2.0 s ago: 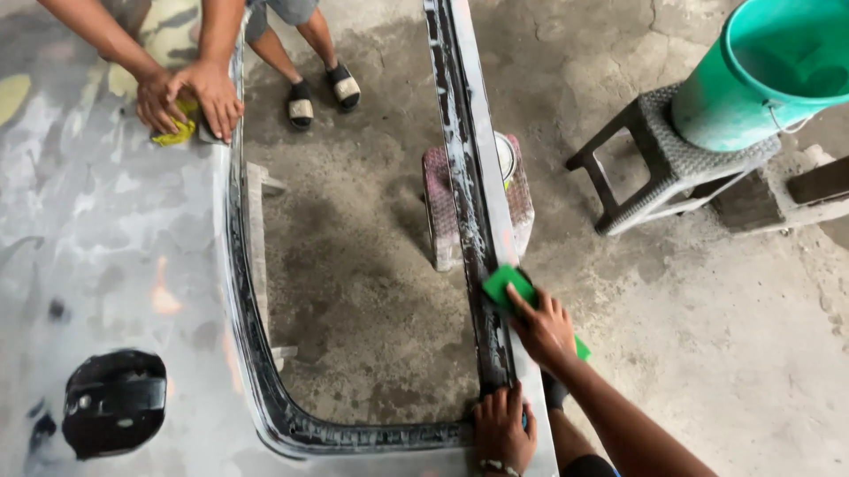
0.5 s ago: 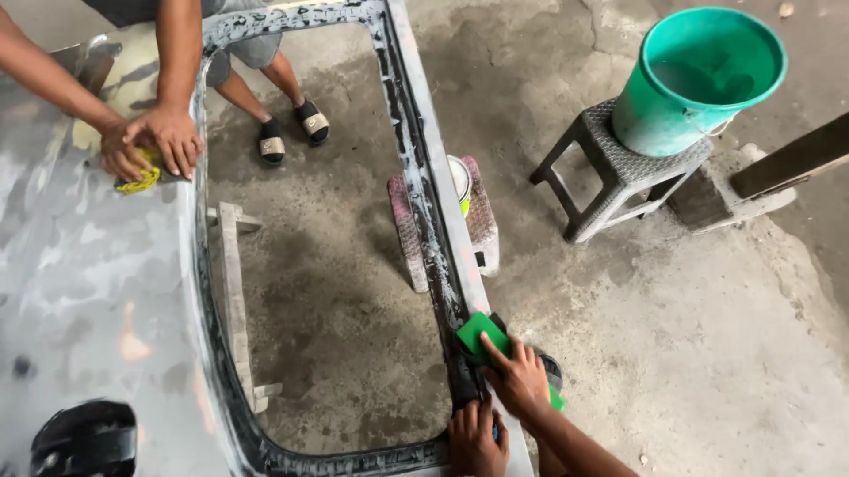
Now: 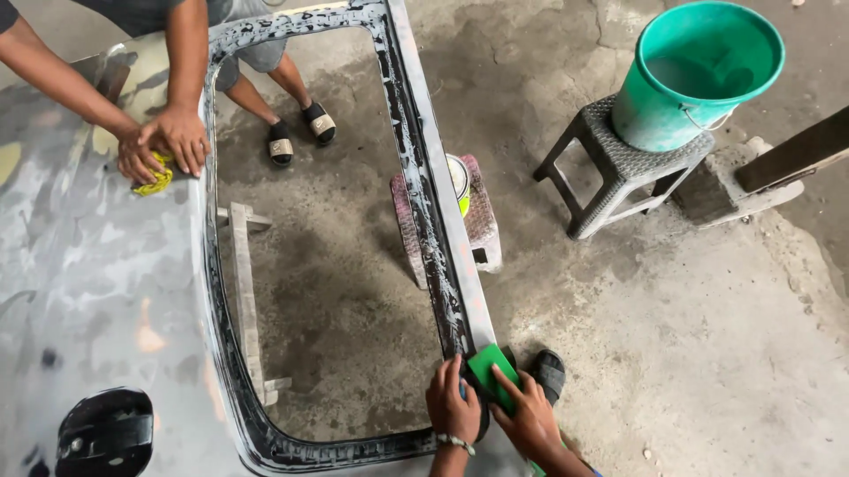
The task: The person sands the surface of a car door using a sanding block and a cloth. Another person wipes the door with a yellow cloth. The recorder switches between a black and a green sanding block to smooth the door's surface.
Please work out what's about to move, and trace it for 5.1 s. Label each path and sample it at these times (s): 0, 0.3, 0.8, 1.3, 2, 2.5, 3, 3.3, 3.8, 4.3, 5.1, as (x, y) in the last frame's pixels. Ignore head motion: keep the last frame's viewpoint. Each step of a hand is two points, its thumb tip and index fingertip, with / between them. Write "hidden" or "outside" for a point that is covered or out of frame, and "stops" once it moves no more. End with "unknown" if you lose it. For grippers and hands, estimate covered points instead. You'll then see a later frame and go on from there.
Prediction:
green sanding block with black sandpaper: (515, 404) (538, 408) (531, 417) (529, 417) (531, 423) (541, 430) (557, 456) (569, 472) outside outside (504, 438)
left hand: (464, 383)/(451, 355) (474, 365)/(475, 326) (480, 385)/(485, 345) (488, 407)/(487, 362) (491, 422)/(493, 383) (493, 449)/(495, 414) outside/(511, 456) outside/(507, 447) (503, 434)/(504, 402) (490, 469)/(495, 439) (472, 350)/(471, 318)
right hand: (492, 406)/(496, 364) (530, 388)/(534, 363) (527, 394)/(526, 376) (526, 395)/(528, 375) (528, 399)/(533, 376) (543, 406)/(545, 386) (560, 433)/(560, 414) (571, 446)/(570, 426) outside/(570, 452) (538, 463)/(542, 432) (486, 439)/(510, 404)

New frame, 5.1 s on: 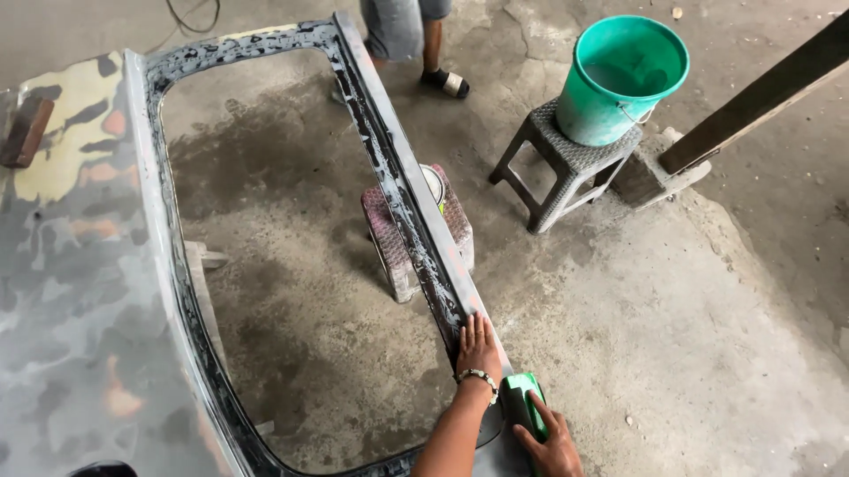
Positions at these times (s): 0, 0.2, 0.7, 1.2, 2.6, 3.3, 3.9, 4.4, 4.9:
green sanding block with black sandpaper: (533, 427) (529, 427) (526, 440) (524, 445) (526, 444) (531, 449) (530, 455) (531, 455) (541, 452)
left hand: (489, 346)/(483, 315) (489, 355)/(483, 326) (489, 356)/(485, 325) (487, 370)/(481, 344) (481, 390)/(480, 358) (498, 409)/(488, 392) (492, 399)/(487, 399) (500, 397)/(489, 394) (481, 374)/(482, 361)
right hand: (517, 430)/(532, 392) (513, 429)/(530, 391) (508, 436)/(529, 397) (503, 441)/(525, 399) (509, 431)/(535, 399) (510, 435)/(542, 396) (502, 443)/(531, 407) (502, 440)/(530, 403) (525, 435)/(543, 402)

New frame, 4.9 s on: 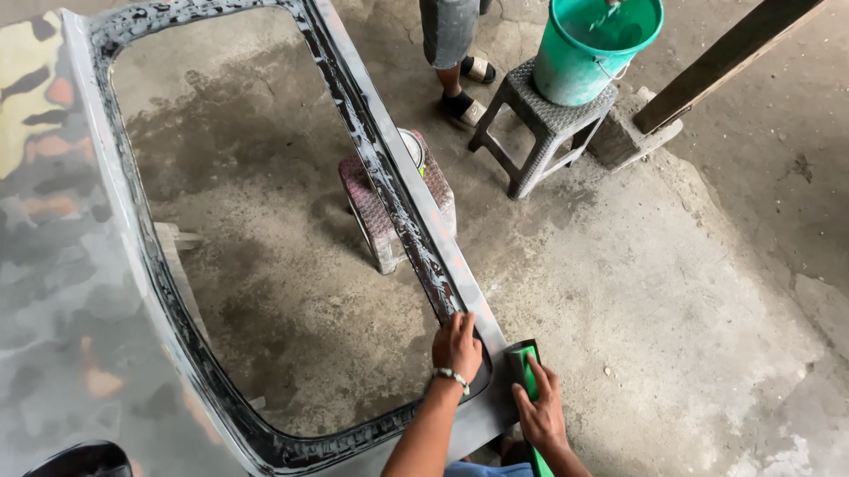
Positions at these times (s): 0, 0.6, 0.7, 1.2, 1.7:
green sanding block with black sandpaper: (532, 404) (534, 400) (533, 402) (532, 382) (508, 313)
left hand: (471, 335)/(472, 322) (478, 346)/(477, 307) (480, 341)/(479, 303) (482, 339)/(477, 310) (486, 337)/(473, 312)
right hand: (516, 389)/(531, 358) (518, 384)/(529, 352) (514, 387)/(526, 353) (507, 356)/(518, 324) (478, 301)/(479, 271)

